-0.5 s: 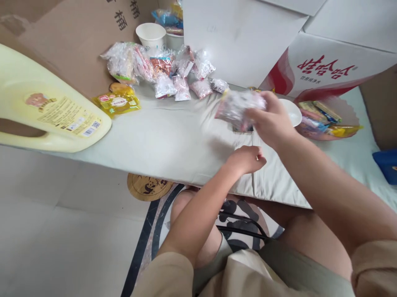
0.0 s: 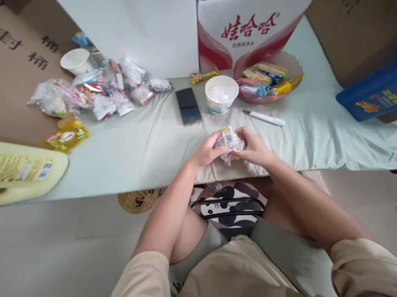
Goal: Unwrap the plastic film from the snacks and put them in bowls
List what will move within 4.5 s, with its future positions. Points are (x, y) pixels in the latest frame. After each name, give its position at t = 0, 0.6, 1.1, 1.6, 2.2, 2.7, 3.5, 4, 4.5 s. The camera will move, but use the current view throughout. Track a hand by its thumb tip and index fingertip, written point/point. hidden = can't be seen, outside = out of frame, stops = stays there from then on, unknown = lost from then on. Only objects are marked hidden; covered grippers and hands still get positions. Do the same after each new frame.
clear plastic film: (229, 144) (220, 128) (211, 127) (227, 138) (224, 133) (219, 134) (214, 127) (211, 117) (207, 123)
red and yellow snack packets: (229, 144) (215, 132) (208, 130) (222, 145) (222, 142) (218, 148) (239, 141) (290, 99) (270, 71)
white utility knife: (264, 118) (267, 118) (256, 127) (264, 125) stops
left hand: (233, 150)/(233, 133) (220, 133)/(212, 117) (215, 131)/(198, 113) (212, 134)/(207, 129) (206, 133)/(199, 126) (201, 128)/(198, 132) (185, 116)/(183, 125) (167, 117)/(168, 120) (171, 108)/(169, 119)
right hand: (227, 153)/(234, 139) (264, 121)/(256, 121) (260, 129)/(254, 127) (252, 134)/(248, 133) (261, 129)/(253, 118) (234, 163)/(230, 156) (231, 150)/(234, 130) (280, 99)/(297, 81) (274, 39)/(277, 32)

